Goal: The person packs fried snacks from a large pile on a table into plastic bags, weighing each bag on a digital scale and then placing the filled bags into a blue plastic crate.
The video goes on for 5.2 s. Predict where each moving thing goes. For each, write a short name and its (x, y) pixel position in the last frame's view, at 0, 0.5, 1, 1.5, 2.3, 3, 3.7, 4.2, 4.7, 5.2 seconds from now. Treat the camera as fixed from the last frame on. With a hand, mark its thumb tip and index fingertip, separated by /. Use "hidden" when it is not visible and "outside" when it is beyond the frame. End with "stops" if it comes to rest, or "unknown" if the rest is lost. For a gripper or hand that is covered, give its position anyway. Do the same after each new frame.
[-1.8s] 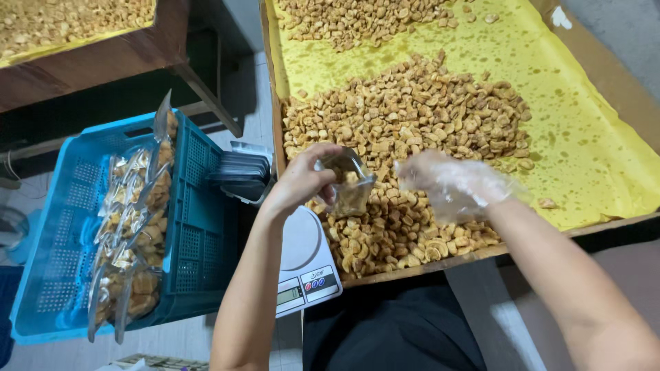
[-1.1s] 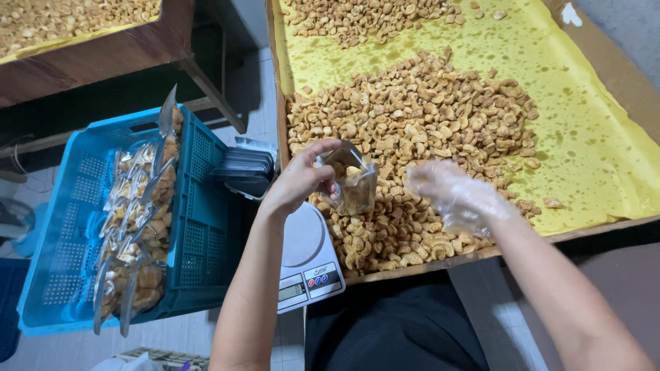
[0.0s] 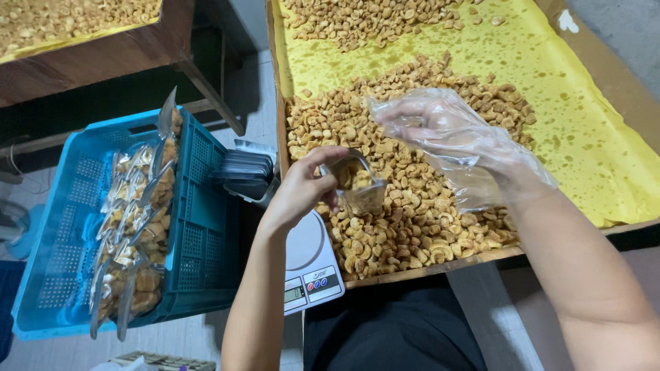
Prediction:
clear and silver snack pouch: (359, 185) (337, 192) (267, 240) (264, 239) (264, 239) (264, 239) (275, 242) (286, 190) (304, 205) (269, 215)
left hand: (334, 179)/(348, 150) (304, 186)/(316, 155) (233, 240)/(237, 206) (199, 266)/(197, 255) (286, 353)/(268, 349) (267, 355)/(262, 345) (269, 254)/(256, 241) (245, 165)/(233, 167) (273, 201)/(258, 191) (252, 208)/(246, 204)
right hand: (386, 140)/(379, 122) (414, 190)/(412, 178) (385, 237)/(387, 226) (382, 247)/(384, 237) (345, 227)/(352, 239) (266, 231)/(257, 213) (354, 258)/(359, 244) (348, 226)/(335, 220) (352, 235)/(336, 227) (379, 218)/(376, 212)

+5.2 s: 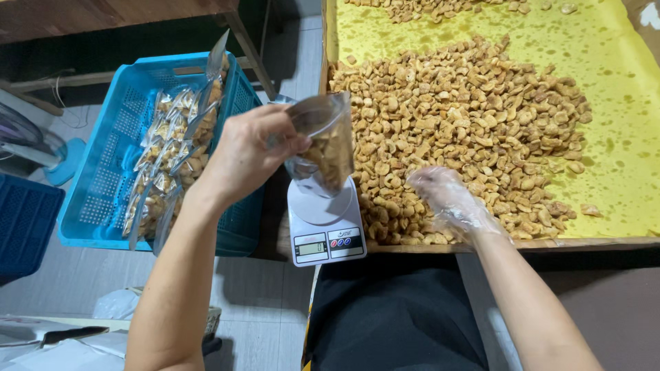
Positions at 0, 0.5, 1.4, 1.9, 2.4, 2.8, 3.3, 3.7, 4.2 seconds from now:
clear and silver snack pouch: (324, 146) (310, 174) (302, 190) (306, 186) (315, 161) (362, 247) (357, 302) stops
left hand: (307, 140)/(301, 136) (298, 176)/(287, 170) (250, 212)/(241, 183) (303, 196)/(285, 171) (289, 129)/(271, 131) (342, 201)/(331, 194) (334, 261)/(341, 246) (335, 249)/(333, 234) (353, 231)/(352, 219)
right hand: (415, 180)/(411, 176) (411, 203)/(411, 198) (309, 161)/(303, 144) (357, 152)/(359, 140) (365, 202)/(361, 212) (378, 190)/(355, 172) (355, 251)/(338, 228) (354, 241)/(355, 238) (360, 234)/(359, 240)

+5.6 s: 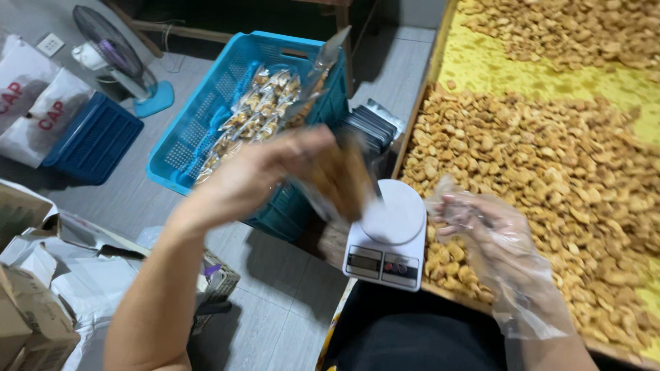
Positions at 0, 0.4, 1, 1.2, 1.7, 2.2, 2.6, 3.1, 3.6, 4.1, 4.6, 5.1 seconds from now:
clear and silver snack pouch: (335, 177) (244, 127) (262, 129) (260, 122) (273, 110) (238, 97) (244, 130) (250, 138) (268, 126) stops
clear and silver snack pouch: hidden hidden hidden hidden hidden hidden hidden hidden hidden (349, 153) (397, 130) (503, 186)
left hand: (294, 164)/(326, 143) (226, 120)/(230, 98) (263, 128)/(255, 124) (260, 121)/(253, 124) (265, 108)/(258, 97) (215, 98)/(217, 82) (235, 148)/(237, 136) (234, 141)/(239, 131) (276, 123)/(281, 130) (353, 153)/(353, 155) (398, 145)/(401, 147) (500, 226)/(491, 225)
right hand: (458, 218)/(441, 203) (435, 210)/(432, 204) (430, 207)/(428, 205) (416, 188)/(414, 192) (283, 75)/(278, 67) (254, 76)/(238, 70) (259, 122)/(247, 111) (283, 127)/(263, 119) (348, 93)/(339, 86) (392, 144)/(387, 138) (470, 169)/(465, 160) (523, 222)/(507, 225)

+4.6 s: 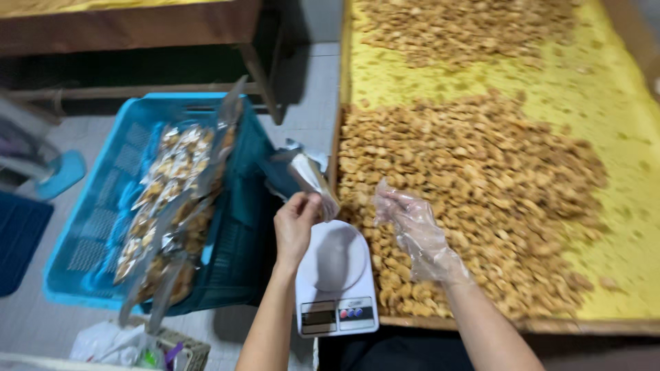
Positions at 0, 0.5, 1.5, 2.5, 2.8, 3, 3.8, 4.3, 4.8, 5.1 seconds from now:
clear and silver snack pouch: (307, 183) (421, 212) (419, 224) (421, 226) (419, 232) (424, 232) (443, 229) (442, 211) (401, 195) (402, 185)
left hand: (312, 198)/(317, 198) (431, 248)/(423, 249) (420, 257)/(438, 224) (364, 214)/(363, 209) (362, 210)/(360, 212) (372, 205)/(374, 210) (379, 206)/(382, 215) (416, 223)/(441, 206) (372, 206)/(390, 174) (375, 195)/(391, 163)
right hand: (386, 206)/(381, 195) (447, 246)/(434, 250) (446, 226)/(447, 239) (488, 261)/(488, 251) (481, 258)/(467, 250) (476, 262)/(464, 261) (501, 245)/(489, 249) (461, 223)/(451, 201) (435, 147)/(465, 118) (421, 184)/(432, 146)

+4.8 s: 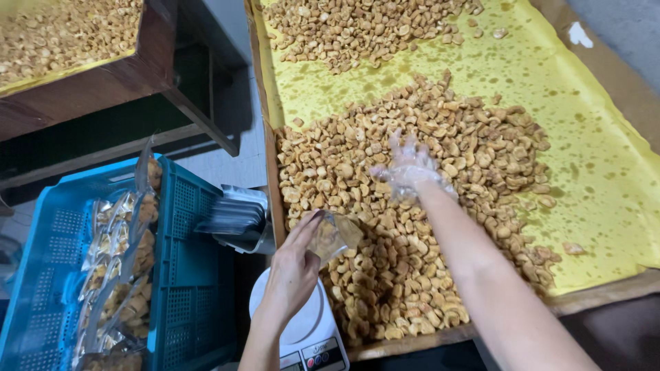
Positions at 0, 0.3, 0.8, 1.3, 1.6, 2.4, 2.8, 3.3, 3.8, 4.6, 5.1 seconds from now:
clear and silver snack pouch: (334, 236) (335, 223) (345, 224) (394, 223) (379, 221) (319, 218) (319, 225) (372, 230) (400, 226) (367, 220) (353, 228)
left hand: (307, 256)/(318, 217) (309, 241)/(318, 202) (327, 239)/(334, 197) (379, 219)/(380, 190) (367, 222)/(367, 189) (299, 237)/(298, 192) (296, 244)/(296, 199) (358, 235)/(354, 190) (389, 217)/(384, 184) (352, 225)/(352, 185) (335, 236)/(336, 195)
right hand: (369, 168)/(392, 130) (368, 205)/(370, 163) (389, 251)/(383, 228) (380, 189)/(377, 171) (394, 176)/(391, 175) (376, 269)/(359, 237) (377, 244)/(376, 246) (411, 179)/(415, 179) (393, 176)/(387, 173) (400, 255)/(424, 207) (400, 264)/(391, 246)

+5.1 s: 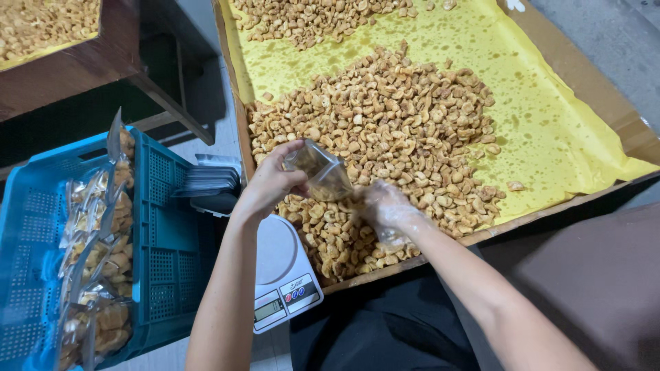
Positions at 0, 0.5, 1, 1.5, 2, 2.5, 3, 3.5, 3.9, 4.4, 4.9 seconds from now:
clear and silver snack pouch: (321, 171) (336, 167) (356, 160) (347, 162) (326, 168) (342, 167) (352, 161) (338, 157) (344, 166) (341, 166) (347, 163)
left hand: (304, 177)/(304, 142) (324, 168)/(321, 133) (348, 155)/(343, 128) (335, 158)/(339, 130) (309, 167)/(317, 142) (331, 163)/(330, 131) (346, 149)/(345, 129) (321, 154)/(328, 122) (321, 164)/(328, 135) (326, 163)/(331, 134) (327, 159)/(336, 133)
right hand: (368, 209)/(360, 195) (379, 112)/(368, 113) (347, 86)/(365, 74) (388, 97)/(389, 126) (405, 225)/(363, 195) (395, 112)/(391, 112) (346, 101)/(356, 82) (413, 147)/(421, 151) (408, 201)/(415, 199) (376, 154)/(382, 156) (361, 100)/(366, 97)

